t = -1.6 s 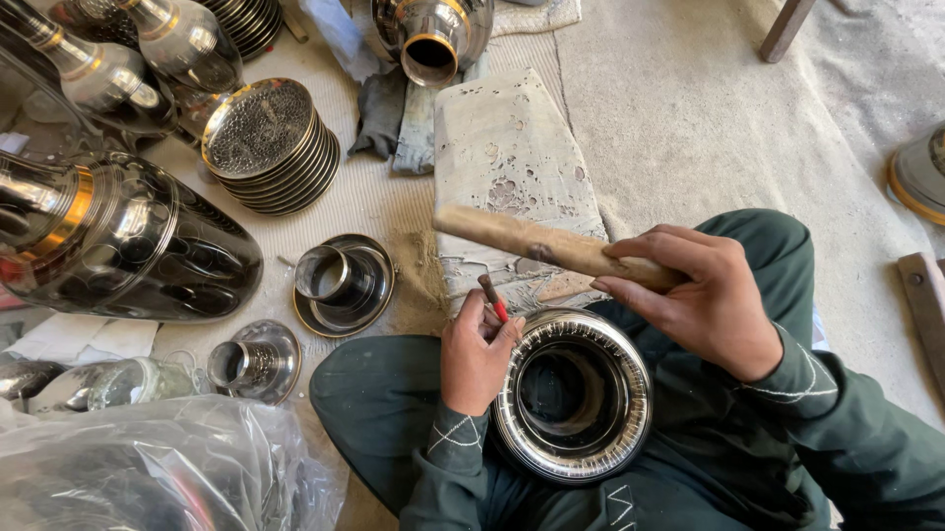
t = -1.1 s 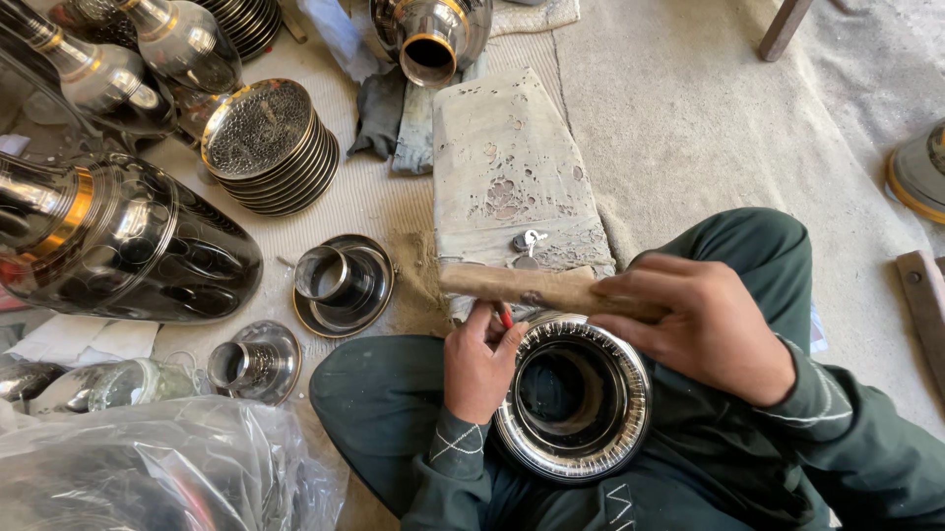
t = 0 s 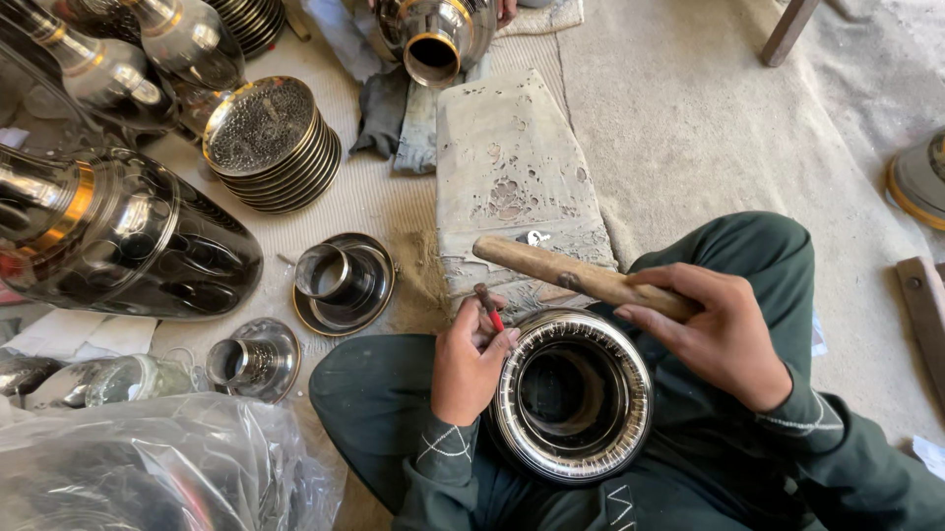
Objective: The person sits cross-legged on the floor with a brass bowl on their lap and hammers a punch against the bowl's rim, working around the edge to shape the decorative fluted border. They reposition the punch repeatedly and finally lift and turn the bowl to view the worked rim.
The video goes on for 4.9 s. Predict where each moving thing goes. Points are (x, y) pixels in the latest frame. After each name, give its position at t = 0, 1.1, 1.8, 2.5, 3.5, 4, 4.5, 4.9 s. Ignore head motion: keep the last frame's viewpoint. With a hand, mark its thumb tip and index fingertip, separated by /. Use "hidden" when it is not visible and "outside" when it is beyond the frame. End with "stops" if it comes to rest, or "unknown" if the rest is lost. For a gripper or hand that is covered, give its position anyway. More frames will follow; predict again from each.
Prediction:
wooden mallet stick: (588, 279) (547, 297) (550, 311) (626, 255) (606, 279) (659, 288) (642, 314) (665, 285)
metal punch with red grip: (490, 308) (487, 324) (495, 335) hidden (466, 400) (469, 351) (496, 308) (557, 272)
left hand: (514, 331)/(504, 303) (509, 330)/(494, 325) (515, 338)/(497, 335) (692, 489)/(707, 475) (472, 414)/(477, 408) (484, 368)/(490, 376) (502, 313)/(500, 298) (573, 297)/(563, 271)
right hand: (623, 317)/(630, 279) (581, 331)/(578, 295) (589, 353)/(589, 311) (633, 301)/(641, 283) (618, 329)/(620, 313) (658, 347)/(660, 340) (656, 369)/(668, 355) (684, 345)/(691, 304)

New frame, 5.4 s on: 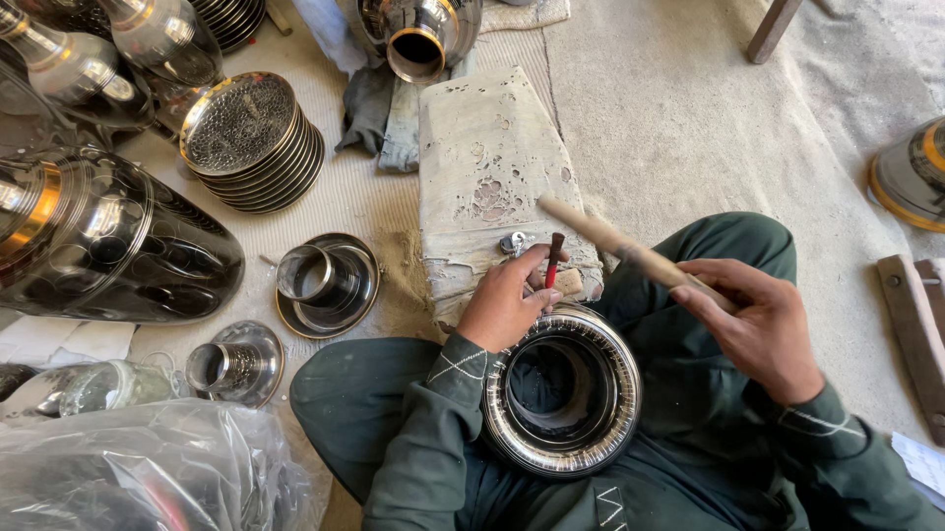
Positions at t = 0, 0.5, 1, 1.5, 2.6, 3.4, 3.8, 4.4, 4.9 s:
wooden mallet stick: (638, 257) (633, 246) (634, 231) (639, 257) (639, 275) (605, 246) (596, 260) (597, 272) (613, 262)
metal punch with red grip: (552, 264) (546, 267) (542, 271) (546, 285) (519, 274) (525, 274) (524, 281) (532, 290) (511, 280)
left hand: (560, 295)/(562, 249) (556, 293)/(548, 266) (556, 296)/(540, 275) (557, 306)/(548, 280) (536, 301)/(526, 266) (541, 298)/(526, 267) (540, 299)/(524, 274) (548, 309)/(534, 286) (531, 305)/(521, 272)
right hand: (680, 298)/(684, 272) (675, 278)/(681, 252) (676, 269)/(689, 241) (680, 301)/(697, 274) (677, 315)/(691, 287) (644, 278)/(655, 250) (633, 294)/(641, 260) (638, 319)/(649, 287) (653, 304)/(669, 269)

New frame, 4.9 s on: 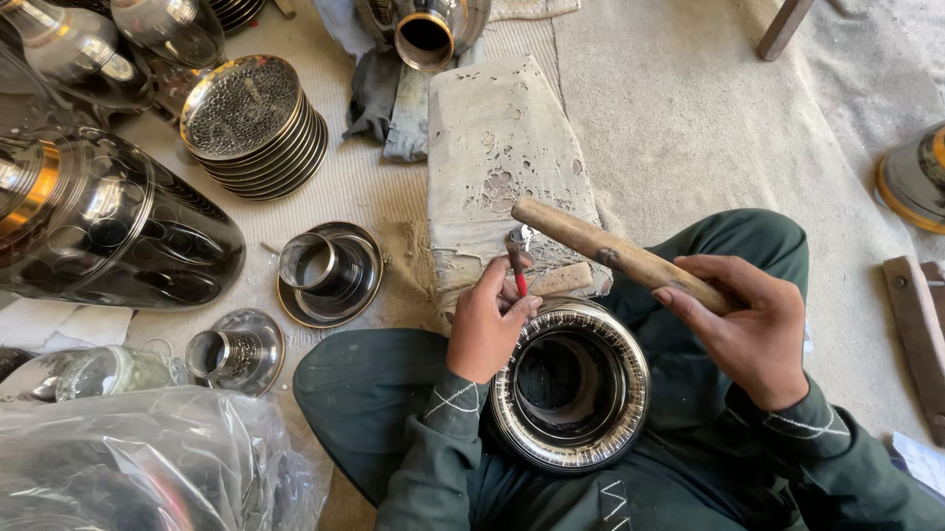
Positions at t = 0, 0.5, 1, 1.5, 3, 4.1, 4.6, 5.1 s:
wooden mallet stick: (623, 257) (602, 253) (582, 244) (577, 248) (598, 246) (542, 255) (545, 284) (590, 280)
metal punch with red grip: (518, 273) (519, 275) (511, 279) (514, 287) (496, 280) (496, 299) (505, 310) (482, 308)
left hand: (538, 299)/(529, 265) (536, 296)/(522, 270) (533, 299)/(516, 275) (536, 302)/(518, 290) (519, 304)/(508, 268) (522, 310)/(500, 307) (526, 317)/(505, 317) (510, 322)/(490, 302)
right hand: (663, 299)/(680, 264) (640, 285)/(643, 256) (625, 278)/(637, 244) (624, 294)/(639, 260) (638, 283)/(652, 247) (590, 293)/(600, 259) (600, 330)/(612, 295) (636, 320)/(654, 288)

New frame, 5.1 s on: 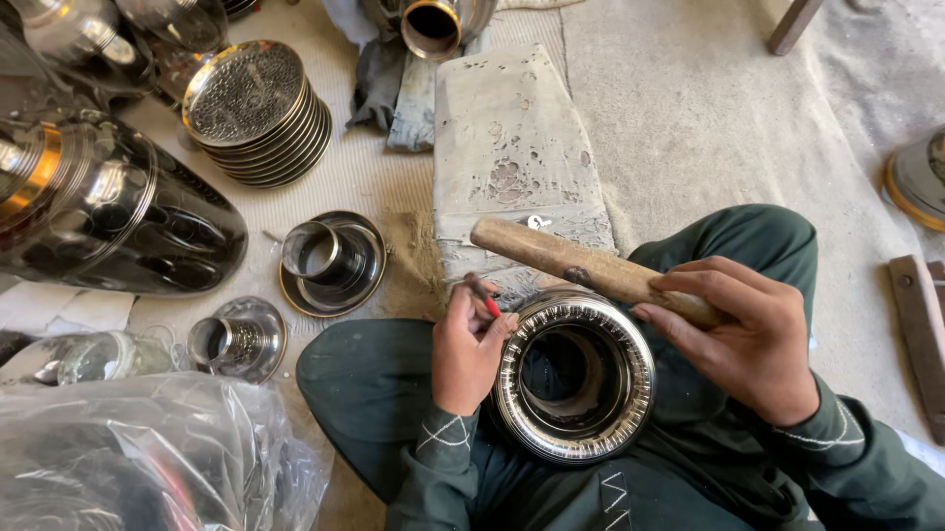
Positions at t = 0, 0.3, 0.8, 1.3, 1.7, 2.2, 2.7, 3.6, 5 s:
wooden mallet stick: (596, 273) (572, 253) (549, 278) (532, 288) (549, 300) (545, 302) (581, 280) (530, 288) (532, 320)
metal punch with red grip: (486, 299) (490, 291) (486, 304) (490, 314) (495, 317) (504, 327) (473, 322) (473, 318) (492, 336)
left hand: (513, 314)/(494, 294) (516, 313)/(501, 282) (512, 311)/(492, 302) (513, 318)/(491, 316) (516, 319)/(497, 323) (525, 324)/(512, 317) (500, 329)/(478, 310) (501, 323)/(482, 315) (510, 333)/(495, 330)
right hand: (642, 314)/(661, 282) (619, 294)/(630, 262) (586, 312)/(590, 286) (581, 332)/(587, 295) (589, 339)/(596, 309) (598, 345)/(612, 315) (622, 319)/(638, 291) (563, 322)/(565, 295) (583, 363)/(591, 331)

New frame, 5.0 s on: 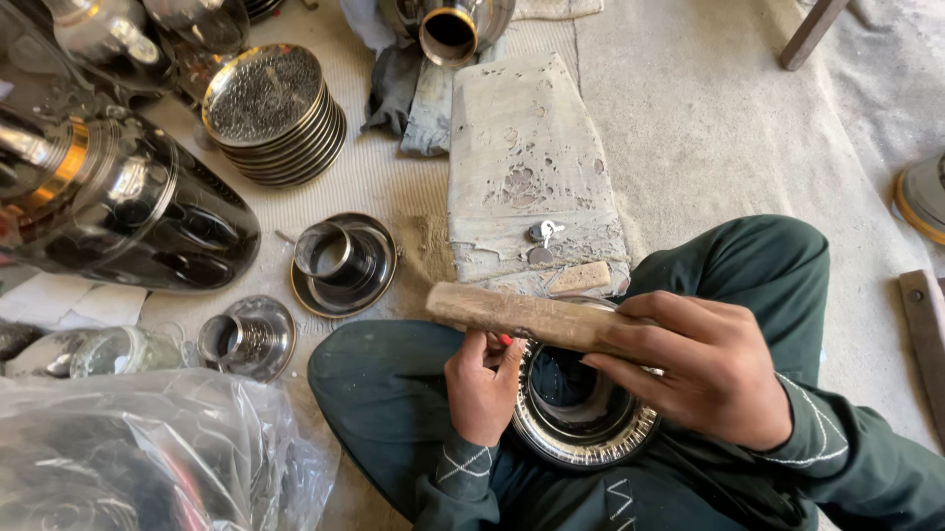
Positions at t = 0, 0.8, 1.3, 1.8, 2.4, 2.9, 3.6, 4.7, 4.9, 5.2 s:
wooden mallet stick: (546, 323) (553, 304) (528, 308) (494, 336) (496, 358) (531, 356) (532, 365) (632, 316) (650, 340) (698, 390)
metal punch with red grip: (502, 339) (488, 332) (482, 338) hidden hidden hidden hidden (442, 373) (449, 383) (464, 376)
left hand: (520, 338)/(506, 334) (513, 340)/(497, 322) (509, 340)/(490, 333) (509, 351)/(492, 352) (500, 365)/(489, 356) (500, 358)/(482, 351) (502, 367)/(486, 357) (466, 371)/(455, 362) (471, 385)/(470, 375) (484, 381)/(487, 374)
right hand: (597, 367)/(605, 335) (598, 342)/(599, 313) (562, 345)/(569, 314) (558, 385)/(563, 343) (570, 407)/(586, 361) (569, 405)/(576, 369) (578, 418)/(581, 382) (676, 360)/(656, 335) (679, 394)/(682, 359) (742, 417)/(734, 373)

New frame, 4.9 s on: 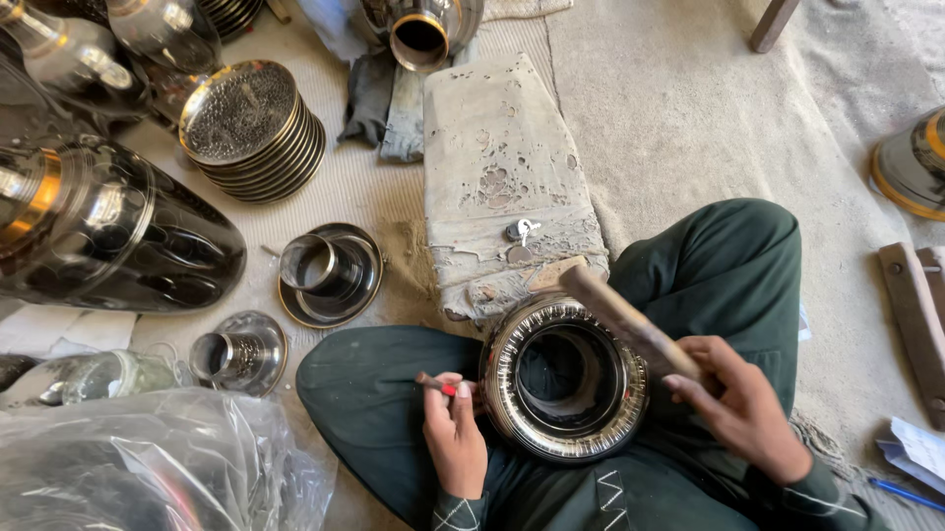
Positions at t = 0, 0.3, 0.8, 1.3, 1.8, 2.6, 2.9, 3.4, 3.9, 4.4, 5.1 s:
wooden mallet stick: (635, 330) (686, 376) (688, 367) (699, 400) (666, 414) (709, 388) (676, 408) (638, 414) (684, 410) (673, 372) (686, 375)
metal punch with red grip: (440, 386) (455, 378) (455, 375) (464, 322) (450, 363) (452, 338) (451, 364) (471, 312) (452, 349) (451, 365) (456, 328)
left hand: (462, 387)/(461, 377) (475, 382)/(479, 374) (475, 379)/(479, 374) (479, 330)/(488, 330) (468, 367)/(476, 365) (470, 343)/(480, 343) (468, 366)/(478, 363) (483, 324)/(492, 325) (470, 353)/(481, 351) (470, 368)/(480, 363) (473, 331)/(483, 329)
right hand: (666, 382)/(668, 347) (730, 400)/(720, 357) (725, 398)/(721, 363) (746, 433)/(736, 396) (720, 436)/(695, 391) (753, 429)/(751, 391) (736, 441)/(717, 400) (681, 432)/(659, 390) (738, 441)/(729, 404) (711, 410)/(712, 365) (732, 419)/(726, 383)

